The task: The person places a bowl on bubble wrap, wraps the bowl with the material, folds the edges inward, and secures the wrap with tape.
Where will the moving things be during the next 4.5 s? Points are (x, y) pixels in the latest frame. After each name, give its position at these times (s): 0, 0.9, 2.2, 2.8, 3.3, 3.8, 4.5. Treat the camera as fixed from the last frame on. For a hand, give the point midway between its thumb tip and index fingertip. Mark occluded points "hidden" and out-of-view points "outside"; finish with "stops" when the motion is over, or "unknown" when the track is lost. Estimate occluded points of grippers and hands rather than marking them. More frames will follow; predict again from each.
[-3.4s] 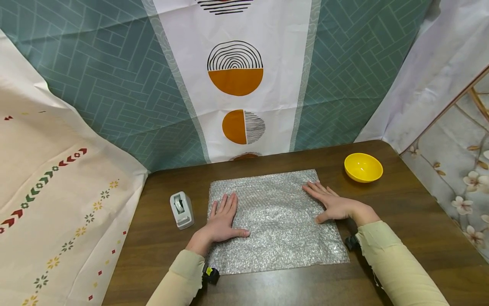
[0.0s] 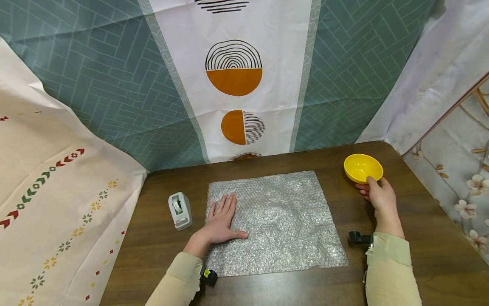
yellow bowl: (363, 169) (362, 169) (339, 167) (303, 179) (270, 204) (265, 211) (266, 211)
right hand: (368, 176) (367, 177) (347, 173) (313, 181) (282, 201) (276, 206) (280, 203)

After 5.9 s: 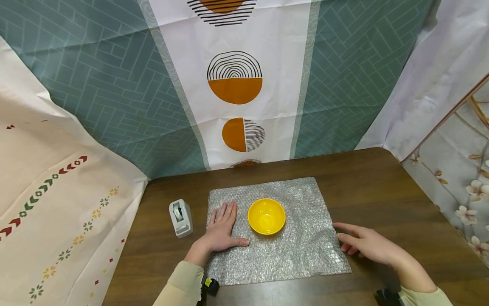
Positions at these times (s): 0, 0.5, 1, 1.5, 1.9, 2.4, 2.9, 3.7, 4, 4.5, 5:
right hand: (335, 229) (336, 229) (335, 230) (331, 235) (327, 232) (327, 234) (308, 223) (296, 217) (295, 217) (292, 216) (290, 214)

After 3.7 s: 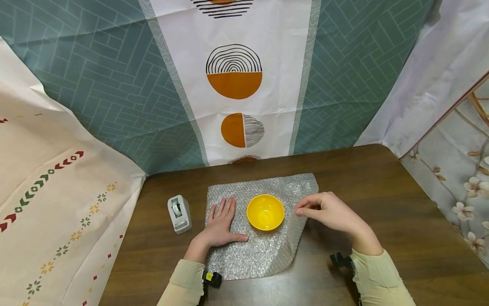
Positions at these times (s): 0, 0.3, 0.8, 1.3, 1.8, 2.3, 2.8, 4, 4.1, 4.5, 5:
right hand: (295, 213) (294, 213) (291, 212) (289, 210) (286, 210) (280, 210) (279, 210) (274, 213) stops

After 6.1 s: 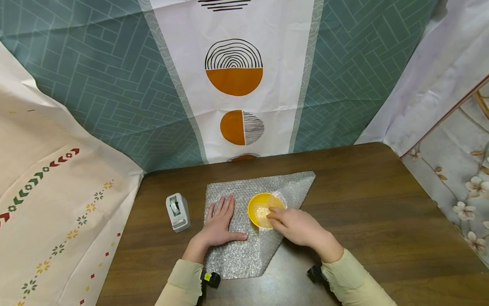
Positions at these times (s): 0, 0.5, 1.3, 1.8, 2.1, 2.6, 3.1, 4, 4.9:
left hand: (238, 216) (238, 216) (237, 216) (234, 206) (254, 217) (264, 227) stops

